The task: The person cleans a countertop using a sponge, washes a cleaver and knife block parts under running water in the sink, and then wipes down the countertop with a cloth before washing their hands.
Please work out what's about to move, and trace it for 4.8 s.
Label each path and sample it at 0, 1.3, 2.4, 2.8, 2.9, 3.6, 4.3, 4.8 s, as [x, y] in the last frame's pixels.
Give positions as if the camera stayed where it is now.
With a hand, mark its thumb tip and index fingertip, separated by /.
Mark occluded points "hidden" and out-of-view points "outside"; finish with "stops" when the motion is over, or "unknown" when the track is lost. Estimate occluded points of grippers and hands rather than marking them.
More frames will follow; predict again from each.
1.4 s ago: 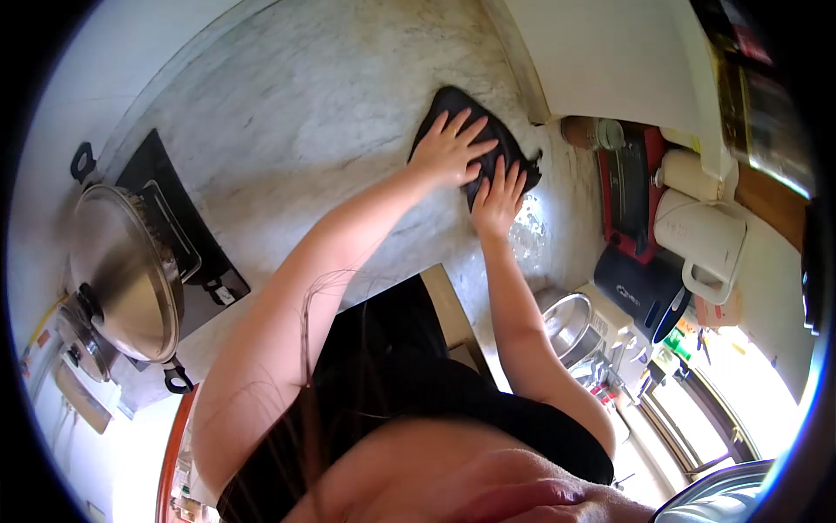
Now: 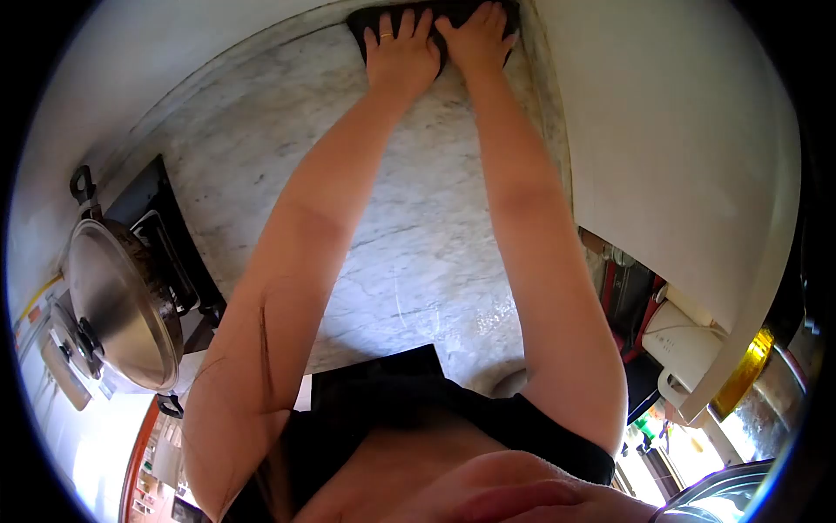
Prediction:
dark cleaning cloth: [438, 29] [522, 284] [395, 324] [449, 346] [452, 347] [495, 331] [498, 227] [499, 46]
left hand: [434, 39]/[426, 9] [507, 307]/[531, 291] [395, 347]/[388, 324] [380, 385]/[382, 375] [324, 374]/[332, 368] [306, 359]/[290, 347] [306, 363]/[298, 356] [304, 359]/[294, 357]
right hand: [439, 19]/[494, 2] [520, 306]/[549, 301] [422, 331]/[419, 308] [422, 358]/[439, 330] [390, 369]/[395, 341] [511, 344]/[540, 337] [467, 209]/[505, 182] [491, 10]/[507, 12]

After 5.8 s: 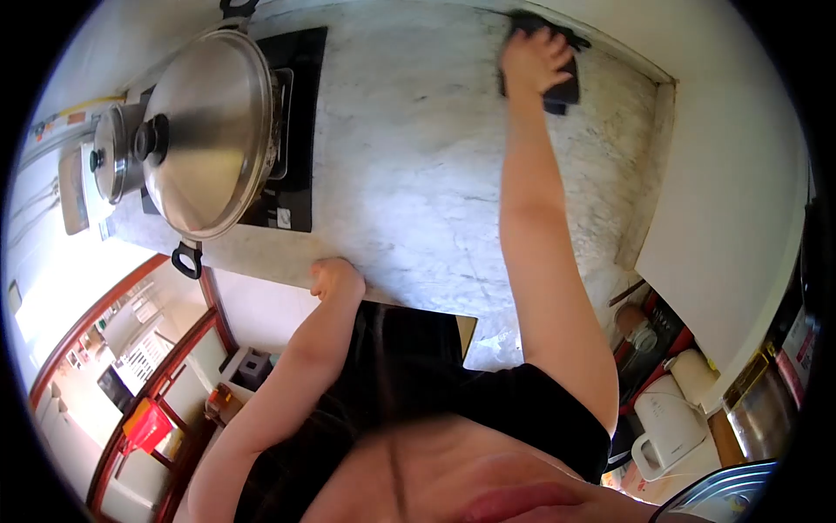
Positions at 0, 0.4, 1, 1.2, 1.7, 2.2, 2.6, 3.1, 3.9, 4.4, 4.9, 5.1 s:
dark cleaning cloth: [543, 61] [393, 80] [567, 192] [557, 285] [531, 262] [492, 365] [541, 323] [554, 329] stops
flat metal blade: [627, 292] [627, 292] [627, 292] [627, 292] [627, 292] [629, 292] [630, 292] [632, 293] [566, 392] [508, 437] [508, 425] [525, 411]
flat metal blade: hidden hidden hidden hidden hidden hidden hidden hidden hidden hidden [578, 299] [538, 303]
left hand: [312, 271]/[325, 284] [318, 271]/[329, 284] [354, 281]/[341, 273] [347, 287]/[342, 277] [338, 299]/[334, 293] [329, 296]/[327, 288] [339, 293]/[336, 284] [340, 293]/[339, 282] [376, 268]/[371, 259] [639, 298]/[650, 289] [534, 309]/[549, 303] [496, 311]/[510, 308]
right hand: [520, 32]/[547, 31] [353, 98]/[350, 73] [550, 182]/[569, 162] [548, 276]/[571, 266] [510, 254]/[542, 246] [486, 367]/[509, 367] [529, 319]/[555, 317] [614, 298]/[621, 304] [540, 399]/[547, 394] [481, 438]/[486, 436] [484, 429]/[490, 425] [497, 419]/[502, 414]

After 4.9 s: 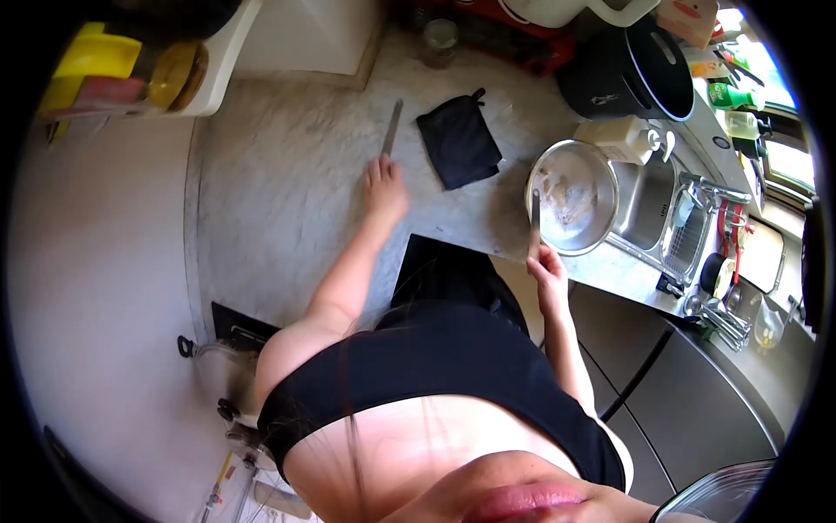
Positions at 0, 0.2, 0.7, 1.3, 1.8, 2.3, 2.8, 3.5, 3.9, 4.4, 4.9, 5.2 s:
dark cleaning cloth: [460, 141] [460, 141] [460, 141] [460, 141] [459, 141] [466, 114] [492, 130] [561, 208] [561, 207] [569, 208] [575, 214] [581, 218]
round steel bowl: [572, 197] [572, 197] [572, 197] [572, 197] [574, 201] [569, 197] [602, 222] [650, 217] [621, 176] stops
flat metal blade: [534, 225] [506, 202] [484, 195] [610, 223] [573, 219] [565, 205] [600, 224] [656, 228] [624, 190] [618, 188] stops
flat metal blade: [392, 131] [390, 177] [398, 178] [605, 224] [583, 225] [574, 211] [605, 228] [658, 230] [629, 191] [621, 191] [614, 192] [614, 192]
left hand: [396, 181]/[392, 165] [392, 222]/[389, 208] [394, 205]/[391, 202] [531, 239]/[531, 226] [486, 156]/[474, 120] [493, 130]/[490, 94] [510, 151]/[521, 121] [573, 230]/[584, 199] stops
right hand: [529, 258]/[530, 248] [505, 243]/[506, 234] [489, 235]/[489, 225] [596, 239]/[607, 227] [571, 247]/[599, 231] [572, 237]/[572, 242] [616, 264]/[616, 257] [661, 251]/[663, 251] [631, 204]/[631, 207] [637, 205]/[651, 205] [700, 213]/[713, 208] [695, 214]/[706, 210]

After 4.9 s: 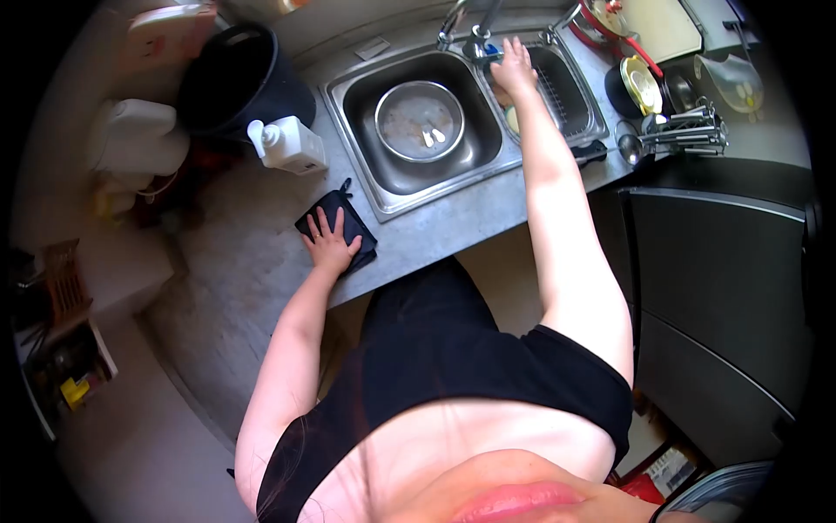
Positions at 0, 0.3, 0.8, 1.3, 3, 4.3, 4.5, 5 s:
dark cleaver with steel handle: [589, 154] [589, 154] [589, 154] [589, 154] [589, 154] [342, 263] [230, 344] [163, 329]
left hand: [359, 239]/[341, 209] [353, 242]/[339, 209] [368, 156]/[363, 147] [433, 43]/[442, 51] [407, 111]/[397, 94] [353, 313]/[335, 309] [255, 358]/[248, 363] [167, 316]/[174, 322]
right hand: [494, 64]/[508, 40] [488, 73]/[501, 52] [438, 48]/[429, 55] [439, 34]/[425, 40] [472, 122]/[458, 111] [579, 132]/[572, 118] [508, 140]/[497, 127] [365, 218]/[356, 203]

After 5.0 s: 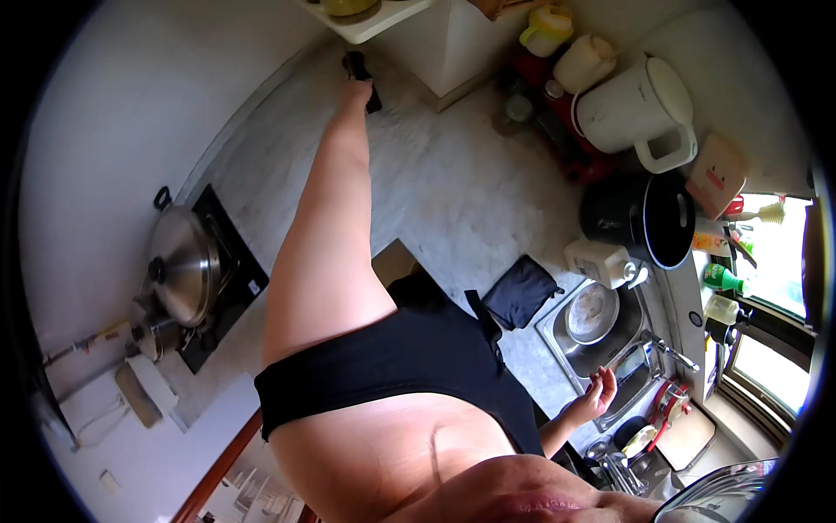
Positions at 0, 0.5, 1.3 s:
dark cleaver with steel handle: [361, 78] [378, 69] [386, 66]
left hand: [371, 79]/[361, 87] [383, 48]/[376, 55] [355, 164]/[340, 154]
right hand: [601, 379]/[608, 371] [601, 359]/[607, 352] [606, 421]/[620, 434]

